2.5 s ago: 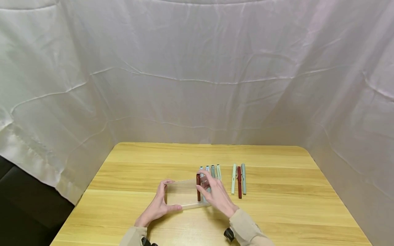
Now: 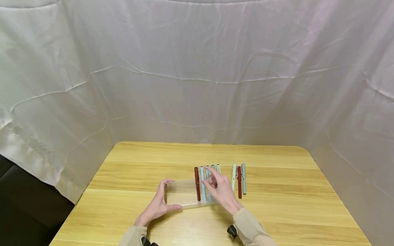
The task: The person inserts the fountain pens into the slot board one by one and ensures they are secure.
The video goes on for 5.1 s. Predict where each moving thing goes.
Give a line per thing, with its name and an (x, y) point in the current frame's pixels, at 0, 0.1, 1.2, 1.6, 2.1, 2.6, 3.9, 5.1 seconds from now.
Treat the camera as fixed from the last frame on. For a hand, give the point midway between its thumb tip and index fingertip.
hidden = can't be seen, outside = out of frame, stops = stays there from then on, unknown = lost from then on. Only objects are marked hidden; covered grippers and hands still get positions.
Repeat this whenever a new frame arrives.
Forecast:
right hand: (205, 175) (207, 175) (230, 171) (238, 171) (245, 170) (247, 172) stops

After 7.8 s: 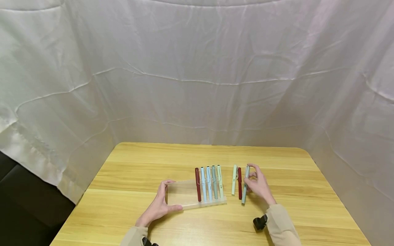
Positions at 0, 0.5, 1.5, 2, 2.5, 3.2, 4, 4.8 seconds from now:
gray-green fountain pen: (246, 185) (243, 183) (227, 182) (221, 183) (215, 184) (205, 185) (199, 186) (195, 189)
right hand: (247, 172) (245, 170) (229, 171) (221, 173) (215, 172) (206, 175) (201, 178) (196, 183)

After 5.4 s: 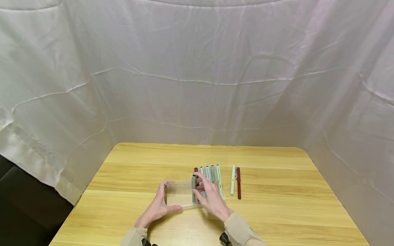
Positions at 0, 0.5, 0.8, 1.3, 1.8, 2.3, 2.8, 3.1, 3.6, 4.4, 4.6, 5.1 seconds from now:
right hand: (194, 182) (192, 181) (192, 180) (191, 178) (190, 177) (190, 176) (190, 176) (191, 176) (193, 177) (206, 176) (210, 176) (220, 174)

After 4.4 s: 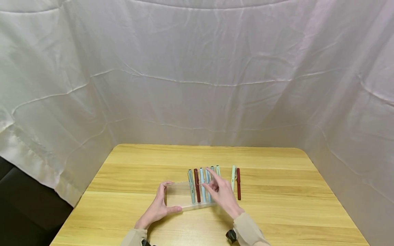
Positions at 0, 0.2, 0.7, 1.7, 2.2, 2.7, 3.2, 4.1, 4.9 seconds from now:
right hand: (206, 177) (209, 177) (220, 175) (240, 173) (242, 175) stops

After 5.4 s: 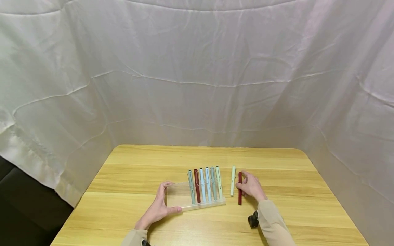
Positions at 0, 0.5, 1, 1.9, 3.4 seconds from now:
dark red fountain pen: (240, 189) (240, 187) (239, 185) (237, 182) (218, 182)
right hand: (240, 177) (241, 176) (240, 176) (237, 175) (219, 171)

